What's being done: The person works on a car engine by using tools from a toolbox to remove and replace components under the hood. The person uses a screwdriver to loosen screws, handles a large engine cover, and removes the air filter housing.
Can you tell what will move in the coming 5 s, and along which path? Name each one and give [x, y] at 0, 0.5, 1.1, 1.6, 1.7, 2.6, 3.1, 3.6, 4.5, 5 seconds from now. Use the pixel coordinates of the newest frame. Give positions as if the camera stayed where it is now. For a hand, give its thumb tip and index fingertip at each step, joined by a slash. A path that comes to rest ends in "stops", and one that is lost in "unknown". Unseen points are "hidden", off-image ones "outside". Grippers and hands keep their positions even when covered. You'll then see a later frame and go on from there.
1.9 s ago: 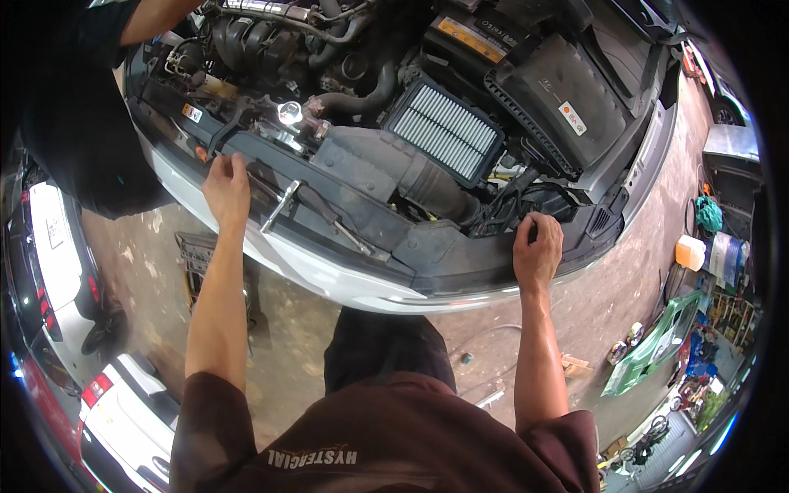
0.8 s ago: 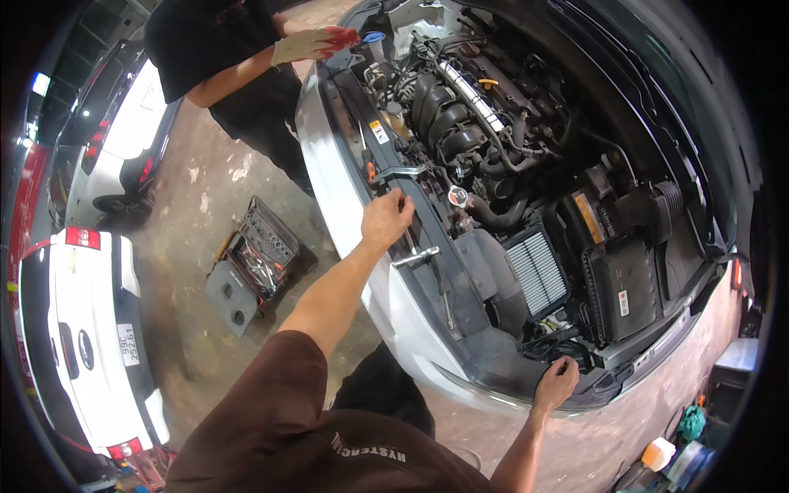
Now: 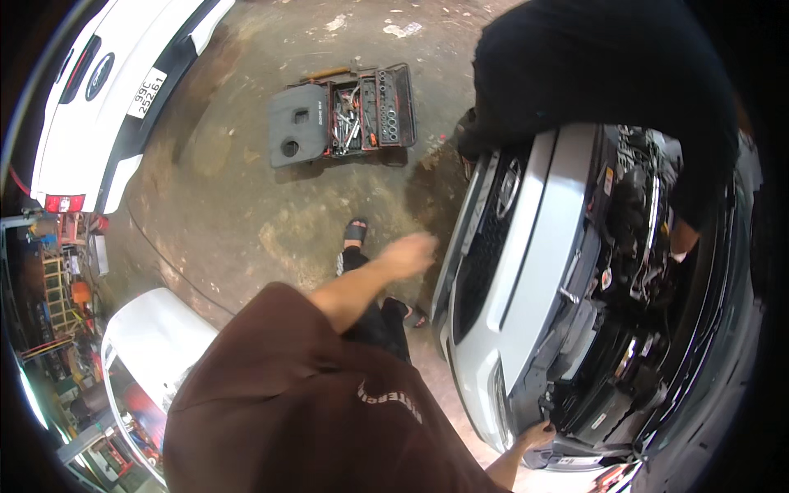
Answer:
left hand: [428, 258]/[433, 244] [262, 221]/[259, 225] [354, 121]/[350, 123] [351, 105]/[346, 105] [352, 106]/[346, 108] [333, 130]/[333, 126] [320, 142]/[326, 136] [319, 133]/[318, 129] [342, 114]/[338, 116] [343, 115]/[342, 118]
right hand: [550, 420]/[552, 425] [413, 390]/[407, 399] [361, 347]/[353, 351] [343, 356]/[335, 359] [342, 358]/[333, 361] [330, 375]/[321, 377] [324, 385]/[316, 386] [344, 387]/[334, 390] [350, 367]/[343, 373] [359, 371]/[352, 378]

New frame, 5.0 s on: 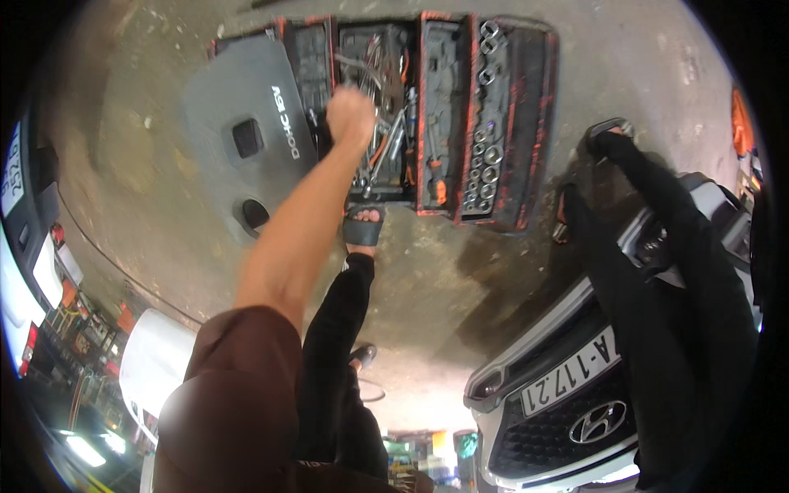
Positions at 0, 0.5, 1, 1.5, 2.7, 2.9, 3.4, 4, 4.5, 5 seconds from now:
metal slip-joint pliers: hidden hidden outside [530, 491] [557, 484] [564, 474] [581, 449] [589, 455] [591, 449] [578, 463]
left hand: [363, 97]/[357, 101] [383, 410]/[373, 394] outside outside/[520, 490] [558, 487]/[553, 481] [564, 477]/[560, 471] [582, 450]/[582, 446] [582, 463]/[587, 451] [583, 455]/[589, 446] [566, 475]/[574, 460]
right hand: [409, 469]/[401, 468] [447, 447]/[443, 435] outside outside [534, 473]/[535, 470] [532, 472]/[533, 470] [534, 481]/[535, 480] [586, 422]/[594, 412] [582, 420]/[592, 410] [549, 460]/[550, 459]

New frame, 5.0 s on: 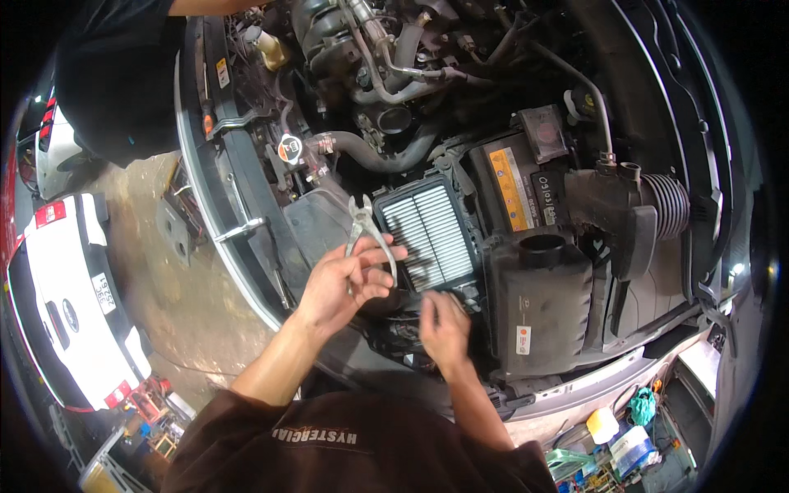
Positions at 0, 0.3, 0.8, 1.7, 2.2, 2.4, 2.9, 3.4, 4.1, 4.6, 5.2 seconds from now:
metal slip-joint pliers: [366, 230] [323, 277] [299, 360] [238, 263] [274, 243] [306, 252] [217, 161] hidden hidden hidden hidden
left hand: [363, 278]/[388, 239] [323, 323]/[347, 280] [300, 397]/[319, 360] [233, 289]/[257, 273] [250, 280]/[283, 257] [282, 281]/[311, 265] [217, 178]/[232, 178] [262, 164]/[246, 156] [254, 163]/[240, 153] [236, 158]/[235, 151] [237, 154]/[233, 150]
right hand: [428, 300]/[428, 295] [483, 377]/[485, 371] [487, 373]/[493, 368] [513, 379]/[523, 378] [518, 377]/[540, 382] [516, 380]/[538, 385] [518, 377]/[540, 381] [519, 382]/[541, 388] [515, 377]/[537, 380] [514, 382]/[529, 380] [514, 381]/[517, 380]

